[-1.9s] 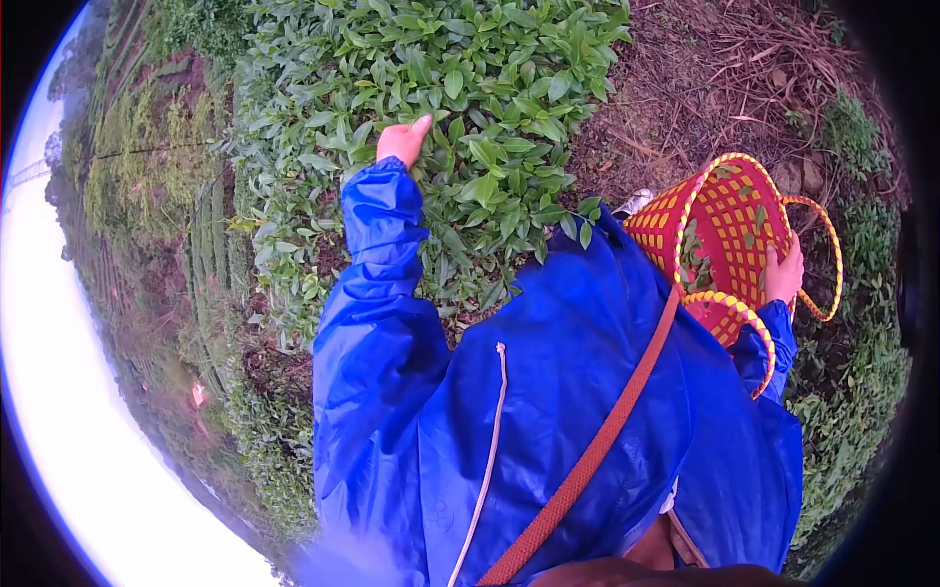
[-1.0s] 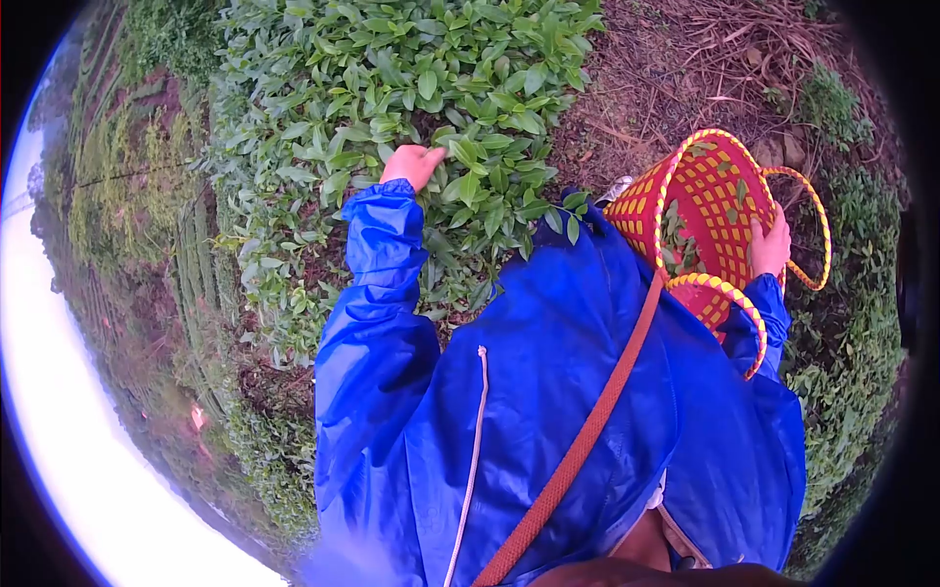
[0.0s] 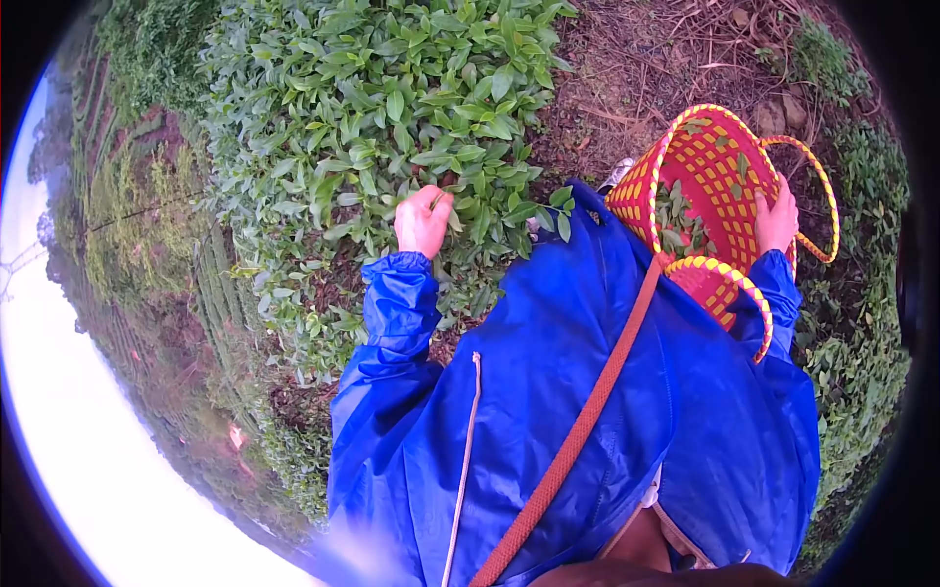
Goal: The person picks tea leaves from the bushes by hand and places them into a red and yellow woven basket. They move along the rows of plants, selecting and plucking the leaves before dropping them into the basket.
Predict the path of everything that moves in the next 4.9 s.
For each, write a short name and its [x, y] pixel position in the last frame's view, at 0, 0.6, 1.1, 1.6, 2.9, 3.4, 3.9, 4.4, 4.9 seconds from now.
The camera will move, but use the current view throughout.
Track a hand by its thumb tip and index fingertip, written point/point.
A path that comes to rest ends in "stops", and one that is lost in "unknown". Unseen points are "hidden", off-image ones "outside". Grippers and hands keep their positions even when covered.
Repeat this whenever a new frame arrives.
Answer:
red and yellow woven basket: [707, 203] [704, 201] [713, 181] [713, 181] [709, 202] [702, 198] [677, 192] [686, 207] [688, 203]
bunch of plucked tea leaves: [446, 213] [427, 186] [578, 227] [456, 176] [472, 108] [483, 179] [681, 219] [663, 232] hidden
left hand: [448, 202]/[439, 204] [411, 173]/[424, 179] [559, 208]/[562, 207] [460, 169]/[433, 147] [491, 106]/[438, 91] [459, 136]/[472, 147] [667, 229]/[672, 198] [535, 216]/[564, 234] [536, 213]/[542, 220]
right hand: [762, 193]/[781, 173] [761, 189]/[781, 169] [589, 210]/[593, 204] [705, 114]/[714, 72] [759, 208]/[770, 192] [762, 192]/[771, 180] [743, 147]/[742, 137] [750, 189]/[756, 180] [748, 187]/[753, 177]

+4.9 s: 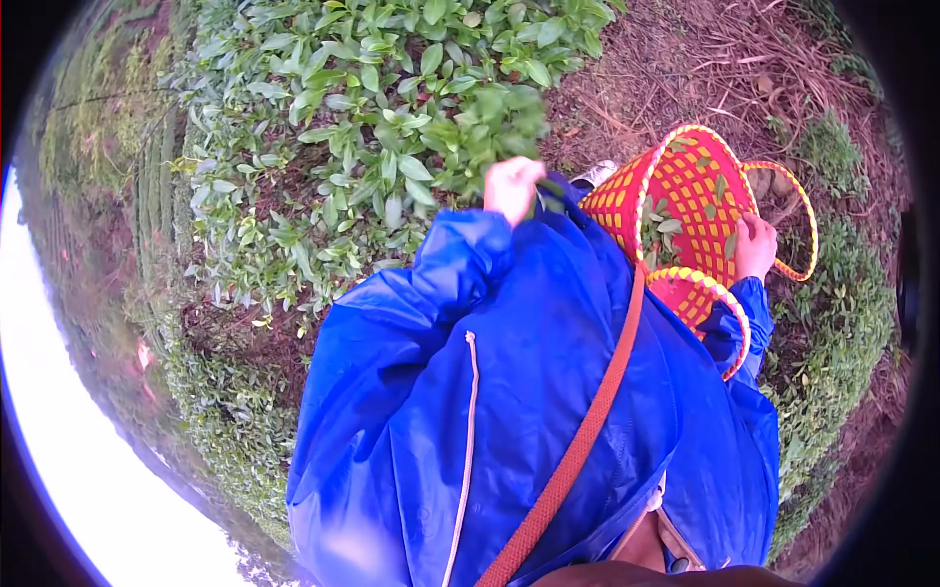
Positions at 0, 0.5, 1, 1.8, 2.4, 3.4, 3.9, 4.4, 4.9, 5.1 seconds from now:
red and yellow woven basket: [680, 214] [677, 213] [676, 215] [680, 210] [677, 184] stops
bunch of plucked tea leaves: [542, 186] [458, 172] [447, 200] [518, 152] [546, 236] [523, 207] [480, 182] [509, 260] [309, 219] [421, 259]
small leafy tea sprig: hidden hidden hidden hidden hidden [537, 247] [509, 241] [521, 235] [550, 233] [649, 13]
left hand: [539, 168]/[542, 178] [452, 163]/[451, 144] [445, 168]/[442, 195] [530, 139]/[518, 134] [565, 242]/[553, 245] [518, 173]/[545, 182] [444, 138]/[496, 157] [514, 247]/[505, 264] [283, 192]/[311, 194] [417, 247]/[423, 246]
right hand: [743, 219]/[749, 213] [740, 222]/[746, 216] [736, 224]/[744, 219] [737, 221]/[744, 215] [570, 233]/[538, 186] [540, 230]/[539, 228] [510, 220]/[524, 226] [532, 239]/[547, 235] [559, 237]/[596, 235] [673, 76]/[706, 26]

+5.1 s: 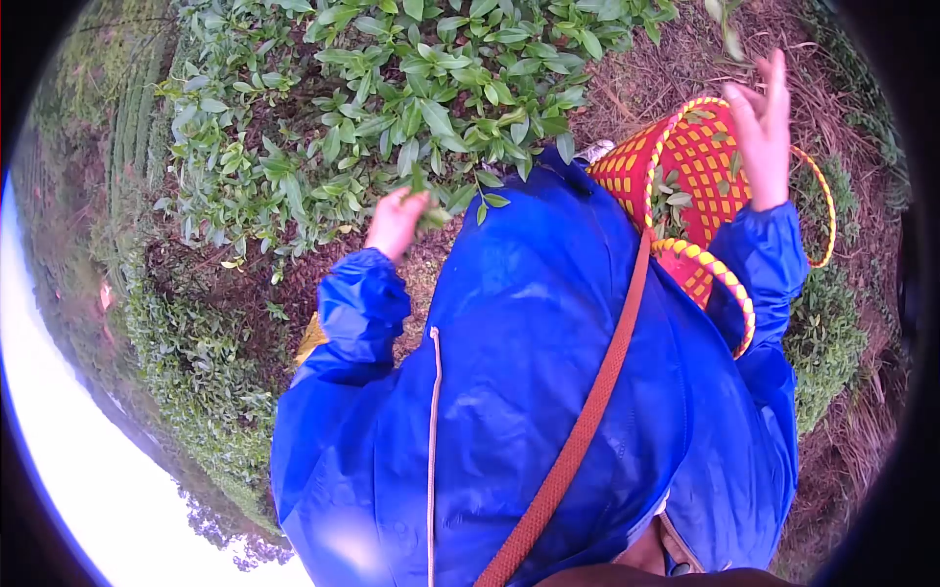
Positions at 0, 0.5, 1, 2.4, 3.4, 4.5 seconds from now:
red and yellow woven basket: [687, 185] [710, 181] [716, 168] [745, 121] [752, 66] [750, 54]
bunch of plucked tea leaves: [426, 210] [492, 200] [489, 211] [509, 174] [545, 180] [602, 106]
left hand: [423, 197]/[430, 197] [495, 177]/[501, 185] [486, 186]/[491, 179] [501, 154]/[495, 161] [525, 163]/[527, 163] [584, 79]/[590, 78]
right hand: [734, 86]/[773, 55] [799, 174]/[801, 161] [785, 180]/[793, 168] [798, 131]/[799, 123] [799, 67]/[797, 57] [798, 60]/[798, 52]

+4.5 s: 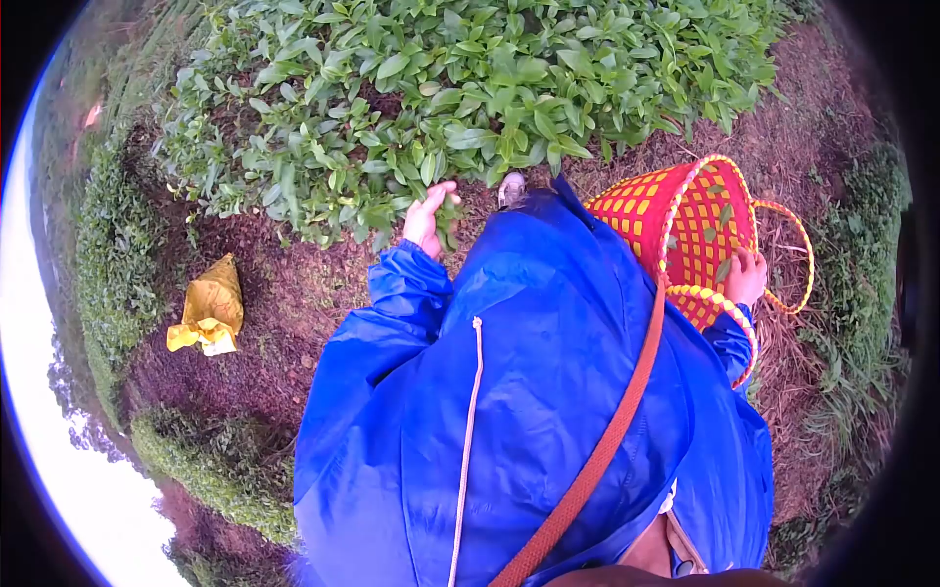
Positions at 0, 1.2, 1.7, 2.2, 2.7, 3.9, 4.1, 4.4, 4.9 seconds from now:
red and yellow woven basket: [687, 230] [692, 238] [684, 240] [685, 250] [679, 259] [683, 254] [685, 257] [687, 257] [686, 247]
bunch of plucked tea leaves: [445, 217] [521, 157] [541, 172] [542, 138] [537, 175] [561, 165] [574, 135] [561, 132] [593, 160]
left hand: [440, 189]/[451, 189] [513, 122]/[530, 138] [541, 166]/[544, 165] [521, 86]/[546, 108] [546, 165]/[544, 163] [564, 135]/[571, 140] [542, 84]/[579, 108] [555, 105]/[564, 110] [603, 142]/[608, 141]
right hand: [737, 257]/[743, 249] [734, 268]/[740, 263] [733, 270]/[739, 265] [727, 282]/[735, 277] [723, 292]/[730, 288] [725, 285]/[733, 279] [724, 289]/[731, 284] [726, 290]/[733, 286] [729, 279]/[736, 273]

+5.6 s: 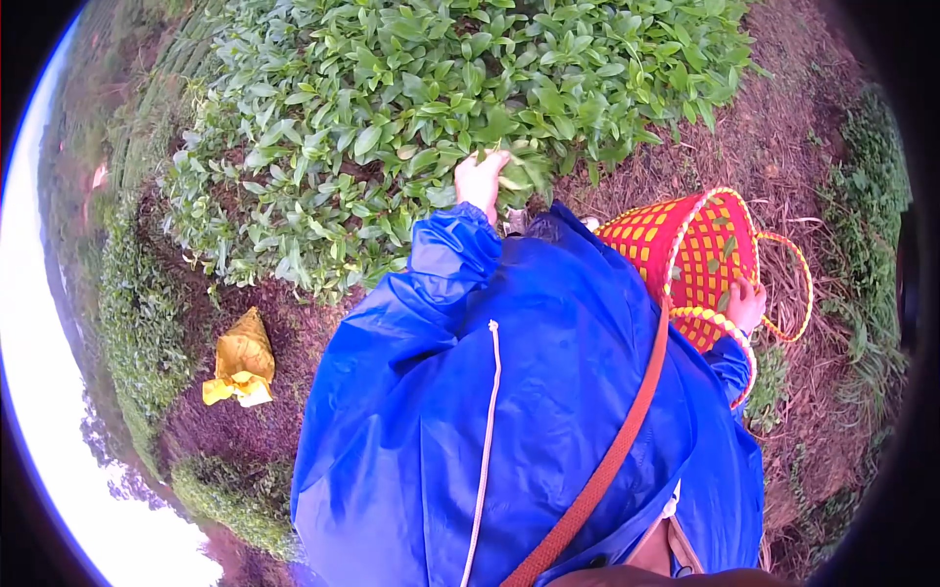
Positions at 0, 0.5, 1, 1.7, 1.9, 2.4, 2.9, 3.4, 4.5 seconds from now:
bunch of plucked tea leaves: [508, 173] [494, 173] [462, 178] [450, 171] [448, 179] [452, 145] [444, 159] [440, 149] [418, 143]
left hand: [502, 152]/[501, 150] [487, 155]/[486, 157] [460, 164]/[457, 160] [462, 165]/[453, 147] [449, 153]/[448, 154] [469, 116]/[430, 75] [453, 122]/[452, 124] [452, 116]/[449, 96] [402, 114]/[377, 97]

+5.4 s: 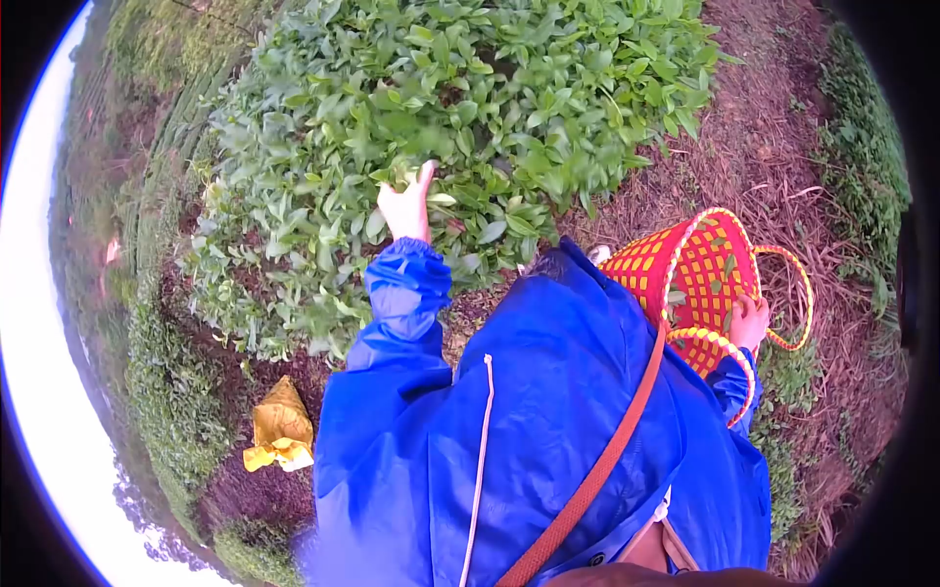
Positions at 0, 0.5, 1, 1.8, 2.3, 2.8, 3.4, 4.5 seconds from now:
red and yellow woven basket: [693, 280] [697, 295] [694, 293] [694, 298] [696, 271] [697, 297] [700, 291] [717, 273]
bunch of plucked tea leaves: [426, 195] [420, 97] [414, 226] [440, 163] [693, 278] [673, 301] stops
left hand: [426, 161]/[406, 158] [425, 75]/[407, 68] [430, 177]/[421, 171] [465, 129]/[462, 130] [683, 306]/[708, 275] [431, 155]/[414, 134] [520, 185]/[524, 160] [553, 179]/[575, 211]
right hand: [738, 305]/[745, 297] [738, 324]/[745, 318] [739, 315]/[746, 308] [739, 321]/[746, 316] [762, 258]/[757, 253] [758, 318]/[759, 318] [757, 315]/[760, 314] [769, 290]/[771, 289]

